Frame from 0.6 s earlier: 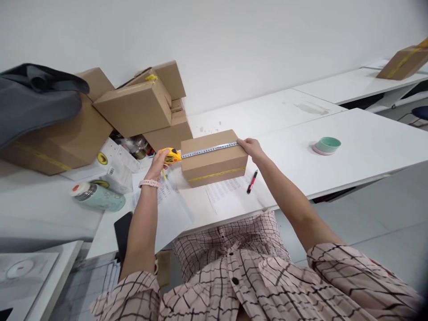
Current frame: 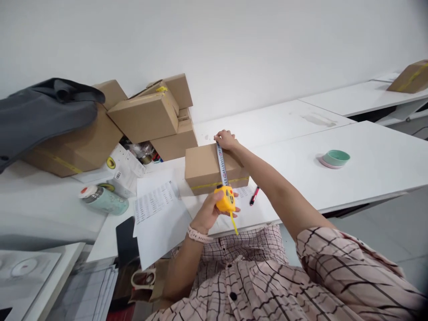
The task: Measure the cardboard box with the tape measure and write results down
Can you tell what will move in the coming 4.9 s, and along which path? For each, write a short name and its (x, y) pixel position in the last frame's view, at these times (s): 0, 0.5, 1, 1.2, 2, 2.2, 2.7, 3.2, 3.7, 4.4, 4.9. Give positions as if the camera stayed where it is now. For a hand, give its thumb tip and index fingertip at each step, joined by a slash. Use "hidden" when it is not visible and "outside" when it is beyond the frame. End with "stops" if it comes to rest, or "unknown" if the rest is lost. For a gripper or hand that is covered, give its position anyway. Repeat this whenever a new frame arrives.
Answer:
yellow tape measure: (225, 199) (229, 201) (190, 194) (181, 179) (232, 209) (233, 210) (234, 213) (228, 220) (226, 221) (233, 223) (207, 162)
small cardboard box with yellow tape: (214, 168) (214, 168) (220, 166) (220, 166) (215, 158) (214, 157) (214, 158) (214, 162) (218, 164) stops
left hand: (225, 194)/(232, 190) (230, 192)/(235, 192) (192, 189)/(188, 185) (187, 176)/(182, 169) (242, 210)/(235, 200) (242, 210)/(235, 200) (243, 219)/(234, 205) (239, 228)/(229, 209) (236, 230)/(227, 211) (242, 236)/(223, 203) (212, 167)/(209, 154)
right hand: (215, 139)/(216, 143) (212, 139)/(215, 144) (255, 154)/(248, 153) (240, 143)/(241, 143) (231, 134)/(221, 128) (229, 136)/(218, 130) (226, 137)/(216, 136) (221, 143)/(221, 136) (230, 171)/(228, 164) (249, 197)/(245, 197) (265, 189)/(261, 184)

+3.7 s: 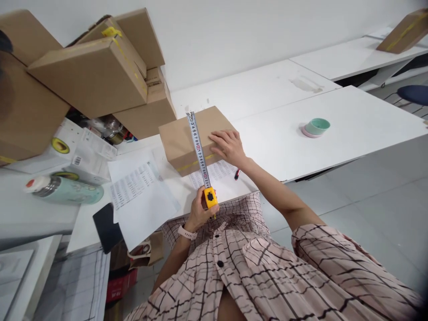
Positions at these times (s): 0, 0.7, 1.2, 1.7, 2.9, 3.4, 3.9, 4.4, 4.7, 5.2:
yellow tape measure: (210, 198) (216, 200) (185, 139) stops
red and black pen: (237, 173) (237, 173) (244, 174) (248, 170) (216, 181) (216, 180) (217, 181) stops
left hand: (219, 206)/(210, 188) (224, 212)/(204, 182) (191, 144)/(186, 129) (219, 206)/(218, 196) stops
right hand: (211, 147)/(209, 139) (231, 174)/(227, 174) (248, 162)/(244, 158) (246, 165)/(249, 167) (207, 183)/(215, 187) stops

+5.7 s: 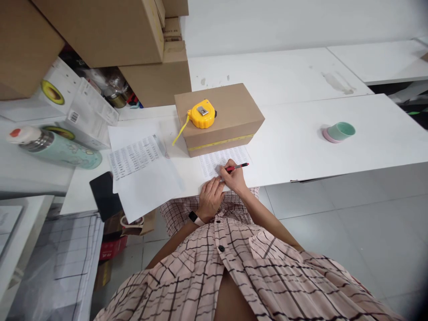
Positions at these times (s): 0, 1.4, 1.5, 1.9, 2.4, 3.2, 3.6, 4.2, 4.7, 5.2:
yellow tape measure: (203, 114) (203, 114) (203, 114) (203, 114) (211, 118) (169, 112) (162, 118) (160, 115) (175, 146) (229, 149)
red and black pen: (235, 167) (234, 168) (245, 170) (274, 163) (297, 169) stops
left hand: (224, 191)/(224, 182) (225, 192)/(225, 182) (224, 191)/(225, 182) (220, 181)/(219, 172) (224, 125)/(209, 99) (162, 98)/(163, 102) (159, 104)/(160, 110) (158, 101)/(162, 106) (181, 145)/(182, 133) (241, 137)/(237, 140)
right hand: (221, 167)/(227, 172) (221, 167)/(228, 172) (228, 164)/(233, 169) (272, 157)/(267, 152) (282, 149)/(276, 142) (269, 73)/(275, 81) (245, 98)/(248, 102) (245, 99)/(246, 106) (253, 84)/(254, 92) (213, 81)/(214, 92)

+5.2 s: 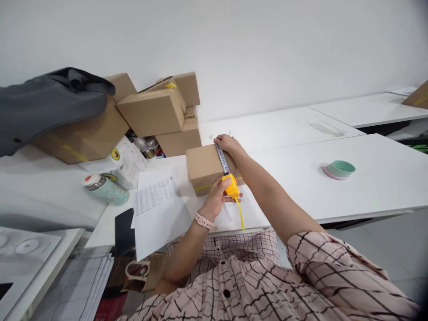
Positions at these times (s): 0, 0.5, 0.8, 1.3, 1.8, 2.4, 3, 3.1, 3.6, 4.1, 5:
yellow tape measure: (230, 186) (231, 190) (192, 194) (183, 167) (225, 205) (230, 208) (223, 219) (225, 220) (237, 244) (220, 218) (207, 163)
small cardboard box with yellow tape: (213, 168) (213, 168) (213, 168) (218, 160) (214, 158) (213, 158) (215, 173) (215, 172) (218, 166) stops
left hand: (231, 176)/(233, 179) (234, 188)/(233, 185) (198, 197)/(187, 186) (187, 164)/(181, 159) (231, 208)/(225, 195) (237, 214)/(229, 198) (230, 229)/(221, 209) (231, 229)/(222, 209) (244, 266)/(240, 229) (227, 230)/(210, 198) (240, 238)/(240, 223)
right hand: (215, 139)/(216, 145) (217, 129)/(218, 137) (254, 145)/(251, 148) (235, 131)/(237, 138) (226, 127)/(229, 138) (220, 132)/(229, 138) (225, 158)/(233, 153) (227, 170)/(234, 162) (280, 163)/(267, 164) (260, 197)/(258, 202) (257, 205)/(257, 211)

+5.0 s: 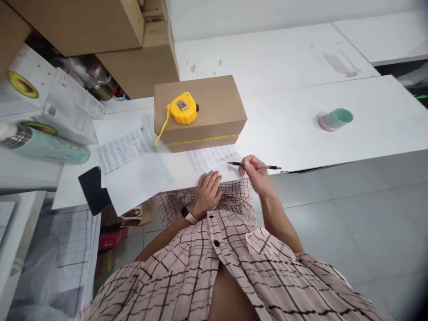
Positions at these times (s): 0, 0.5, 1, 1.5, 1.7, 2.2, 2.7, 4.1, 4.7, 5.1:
red and black pen: (255, 166) (229, 160) (229, 160) (228, 160) (228, 160) (228, 160) (229, 159) (230, 159) (254, 156) (253, 159)
left hand: (222, 191)/(223, 177) (218, 188)/(223, 177) (218, 188)/(223, 177) (219, 187)/(222, 176) (219, 187)/(222, 176) (218, 187)/(222, 177) (218, 187)/(221, 176) (218, 187)/(222, 177) (214, 184)/(216, 177) (193, 116)/(174, 90)
right hand: (243, 162)/(242, 167) (213, 159)/(217, 161) (215, 161)/(222, 165) (213, 162)/(221, 166) (214, 162)/(221, 166) (214, 162)/(222, 165) (216, 162)/(223, 164) (216, 161)/(223, 164) (254, 153)/(251, 146) (261, 148)/(256, 139)

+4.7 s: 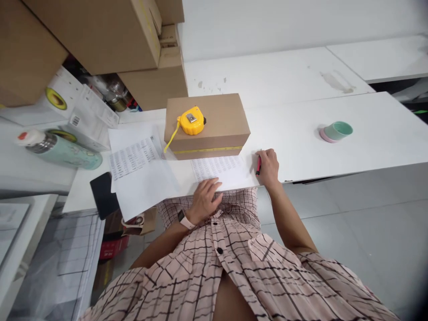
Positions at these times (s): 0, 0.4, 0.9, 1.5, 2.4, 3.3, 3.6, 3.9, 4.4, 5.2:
yellow tape measure: (193, 120) (193, 117) (208, 153) (142, 119) (171, 156) (213, 165) (163, 167) (160, 146) (218, 170) (217, 176)
small cardboard box with yellow tape: (207, 126) (207, 126) (207, 126) (207, 126) (207, 126) (207, 126) (207, 126) (207, 128) (208, 109) (205, 110)
red and black pen: (259, 165) (266, 172) stops
left hand: (220, 191)/(222, 184) (203, 127)/(187, 104) (209, 151)/(208, 137) (139, 108)/(146, 112) (174, 160)/(181, 144) (216, 161)/(223, 158) (170, 168)/(160, 154) (166, 146)/(160, 132) (227, 175)/(219, 158) (224, 179)/(219, 164)
right hand: (259, 162)/(255, 155) (266, 157)/(260, 148) (236, 145)/(228, 146) (239, 107)/(243, 112) (249, 87)/(250, 97) (212, 82)/(214, 92) (258, 114)/(252, 110) (238, 107)/(239, 101) (235, 73)/(228, 82) (219, 71)/(229, 82)

